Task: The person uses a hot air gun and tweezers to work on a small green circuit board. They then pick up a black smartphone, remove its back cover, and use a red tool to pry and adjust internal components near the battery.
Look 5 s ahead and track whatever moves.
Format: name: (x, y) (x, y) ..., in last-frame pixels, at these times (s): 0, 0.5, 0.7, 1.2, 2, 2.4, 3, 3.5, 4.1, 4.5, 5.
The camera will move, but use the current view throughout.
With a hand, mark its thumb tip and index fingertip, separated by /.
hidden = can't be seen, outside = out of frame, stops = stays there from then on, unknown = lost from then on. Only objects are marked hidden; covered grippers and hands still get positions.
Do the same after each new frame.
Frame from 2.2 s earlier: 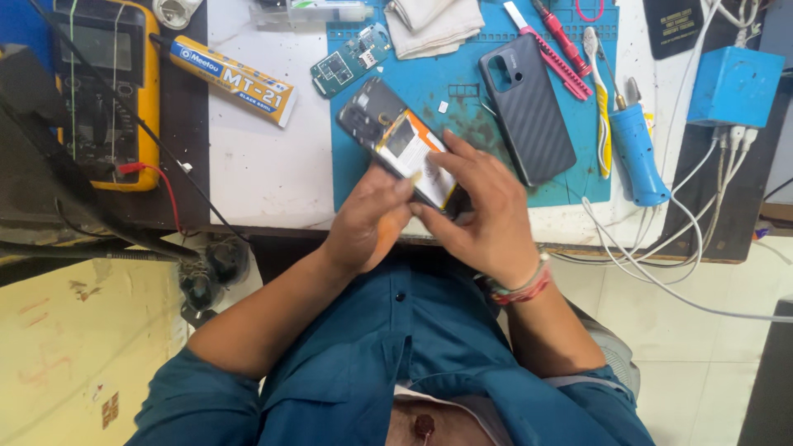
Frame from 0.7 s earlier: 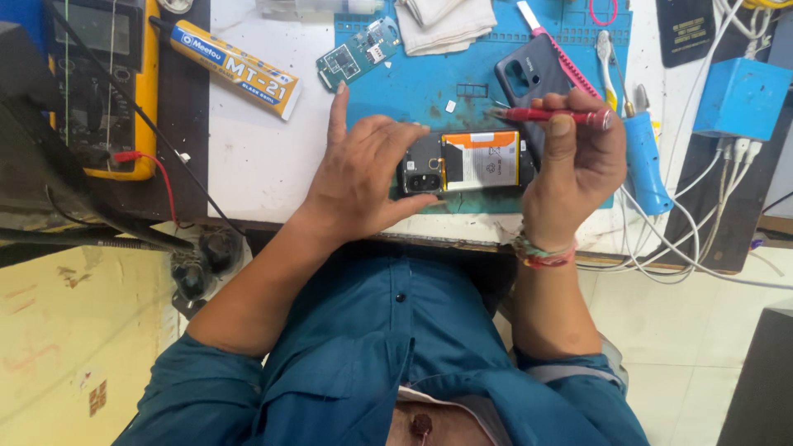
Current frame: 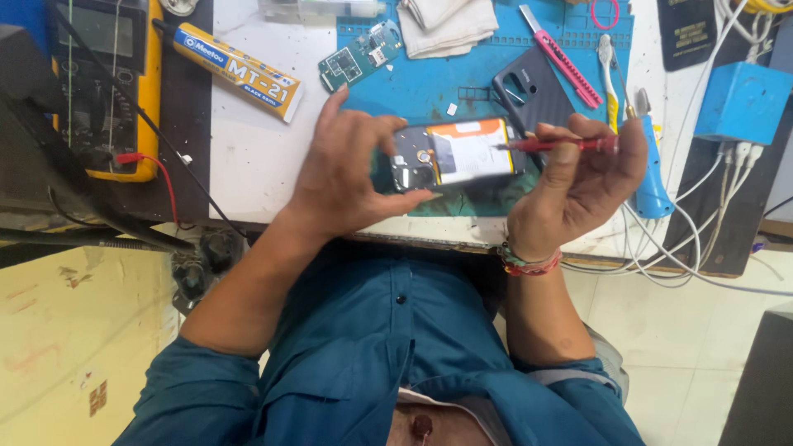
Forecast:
opened black smartphone: (456, 155) (424, 83) (432, 102) (466, 165) (453, 163) (453, 162) (456, 164) (457, 163) (454, 163) stops
red precision screwdriver: (558, 145) (504, 125) (570, 79) (608, 114) (476, 135) (437, 124) (453, 114) (451, 117) (454, 116) (454, 117) (462, 122)
dark striped phone back cover: (540, 109) (557, 124) (579, 93) (561, 107) stops
left hand: (424, 193)/(391, 137) (375, 139)/(310, 108) (384, 157)/(320, 118) (427, 206)/(416, 130) (429, 202)/(410, 115) (427, 201)/(409, 114) (426, 202)/(410, 113) (428, 201)/(411, 114) (428, 203)/(410, 115) (428, 204)/(409, 116) (404, 157)/(397, 150)
right hand: (564, 149)/(632, 123) (480, 124)/(469, 127) (548, 61)/(530, 61) (576, 104)/(583, 88) (482, 137)/(515, 109) (443, 142)/(444, 124) (447, 117)/(461, 96) (456, 114)/(456, 93) (464, 119)/(463, 91) (454, 120)/(465, 87) (482, 124)/(513, 93)

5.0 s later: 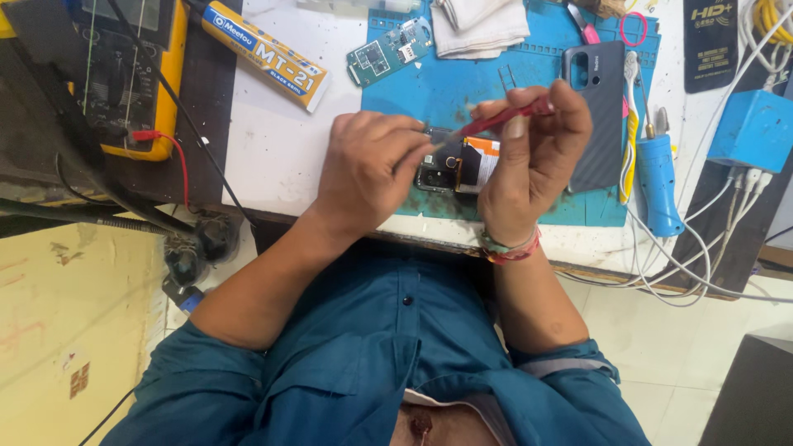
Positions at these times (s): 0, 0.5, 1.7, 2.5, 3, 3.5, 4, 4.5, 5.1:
red precision screwdriver: (498, 120) (469, 112) (440, 110) (443, 110) (444, 107) (450, 99) (450, 107) (458, 101) (472, 124)
left hand: (429, 152)/(423, 143) (412, 135)/(415, 131) (423, 155)/(425, 143) (429, 161)/(417, 129) (429, 160)/(418, 131) (431, 161)/(420, 130) (431, 159)/(422, 130) (433, 131)/(431, 123) (430, 95)/(410, 94)
right hand: (515, 123)/(551, 95) (476, 113)/(506, 83) (441, 96)/(445, 75) (449, 95)/(452, 71) (469, 99)/(460, 70) (449, 100)/(454, 69) (458, 99)/(459, 66) (475, 93)/(484, 51) (481, 132)/(506, 104)

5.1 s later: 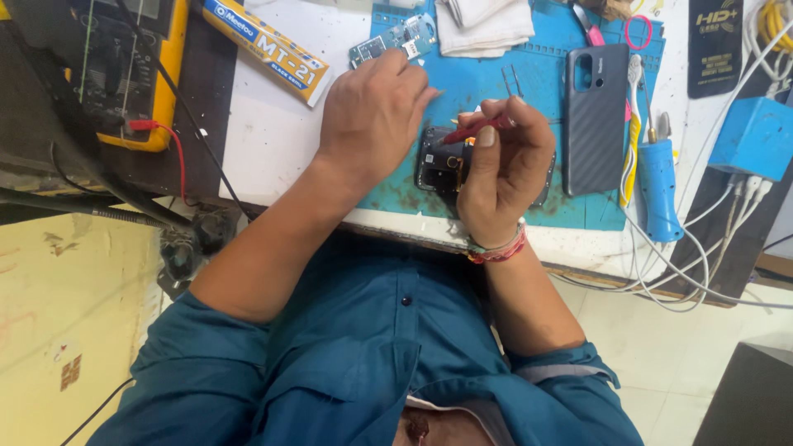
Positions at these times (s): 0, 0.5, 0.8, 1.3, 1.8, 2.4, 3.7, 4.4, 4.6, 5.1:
red precision screwdriver: (477, 126) (455, 142) (438, 133) (441, 117) (448, 116) (451, 116) (480, 146) (449, 175) (456, 159) (448, 144)
left hand: (435, 95)/(415, 94) (426, 196)/(431, 115) (431, 197)/(424, 96) (432, 201)/(425, 98) (434, 202)/(427, 95) (435, 202)/(425, 95) (429, 188)/(440, 122) (437, 197)/(436, 98) stops
right hand: (486, 134)/(512, 107) (448, 145)/(465, 141) (427, 155)/(436, 142) (447, 120)/(444, 101) (438, 124)/(442, 94) (456, 125)/(451, 98) (494, 151)/(520, 126) (445, 174)/(445, 173) (446, 162)/(461, 152) (454, 146)/(457, 125)

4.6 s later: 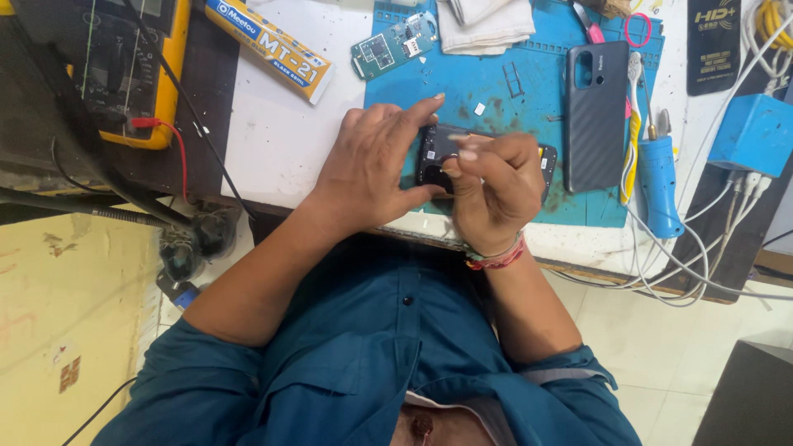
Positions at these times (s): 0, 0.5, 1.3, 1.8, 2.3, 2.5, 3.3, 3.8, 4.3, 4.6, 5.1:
red precision screwdriver: (458, 155) (450, 140) (454, 138) (459, 149) (499, 139) (521, 160) (492, 166) (488, 160) (489, 155) (490, 154) (496, 148)
left hand: (438, 197)/(438, 95) (437, 196)/(441, 96) (439, 197)/(441, 97) (441, 198)/(441, 98) (444, 182)/(444, 144) (434, 160)/(432, 151) (435, 163)/(433, 154) (411, 86)/(433, 55) (448, 200)/(452, 104) stops
right hand: (449, 159)/(463, 148) (456, 143)/(459, 121) (454, 146)/(459, 126) (475, 149)/(469, 128) (510, 146)/(546, 116) (537, 165)/(575, 143) (492, 157)/(510, 150) (484, 156)/(495, 149) (506, 153)/(502, 135) (511, 158)/(515, 131) (494, 155)/(515, 128)

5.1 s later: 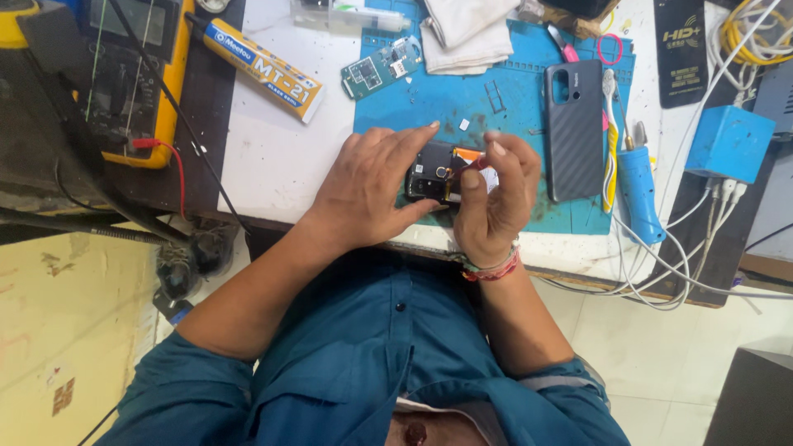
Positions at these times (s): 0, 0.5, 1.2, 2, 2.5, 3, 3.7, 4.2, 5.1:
red precision screwdriver: (478, 164) (493, 164) (489, 194) (482, 196) (480, 198) (469, 207) (465, 191) stops
left hand: (433, 211)/(431, 123) (435, 213)/(437, 130) (427, 185)/(426, 176) (424, 186)/(424, 177) (426, 187)/(424, 178) (425, 186)/(423, 177) (406, 129)/(424, 96) (433, 211)/(427, 155) (431, 206)/(427, 159)
right hand: (477, 170)/(494, 144) (509, 168)/(544, 138) (502, 202)/(529, 179) (491, 209)/(514, 194) (490, 209)/(520, 193) (474, 214)/(482, 208) (457, 199)/(475, 189) (473, 194)/(481, 181) (480, 197)/(489, 184)

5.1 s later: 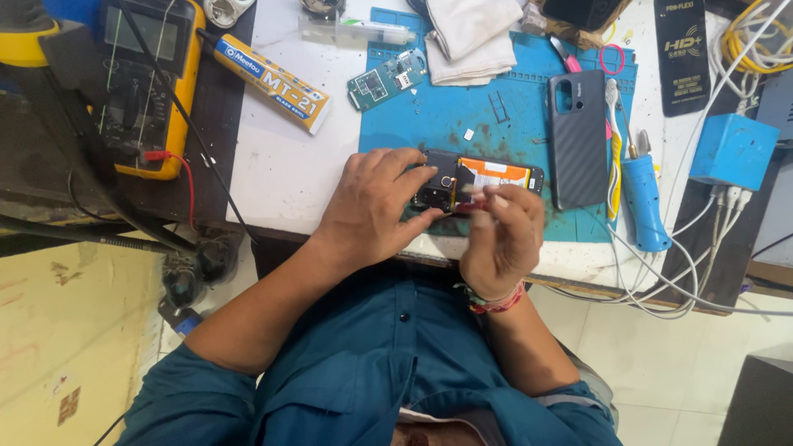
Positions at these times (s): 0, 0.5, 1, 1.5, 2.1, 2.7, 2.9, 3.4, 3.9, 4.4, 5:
red precision screwdriver: (471, 206) (498, 196) (498, 213) (500, 209) (479, 212) (464, 207) (462, 208) (447, 217) (445, 210) stops
left hand: (435, 217)/(432, 171) (440, 222)/(441, 183) (424, 159)/(433, 132) (438, 223)/(434, 170) (438, 220)/(438, 149) stops
right hand: (485, 208)/(494, 196) (511, 203)/(540, 183) (475, 217)/(468, 191) (488, 215)/(474, 191) (494, 213)/(514, 204) (478, 208)/(497, 197) (475, 208)/(494, 198) (436, 217)/(440, 225) (449, 212)/(448, 203) (456, 214)/(455, 210) (457, 213)/(461, 197)

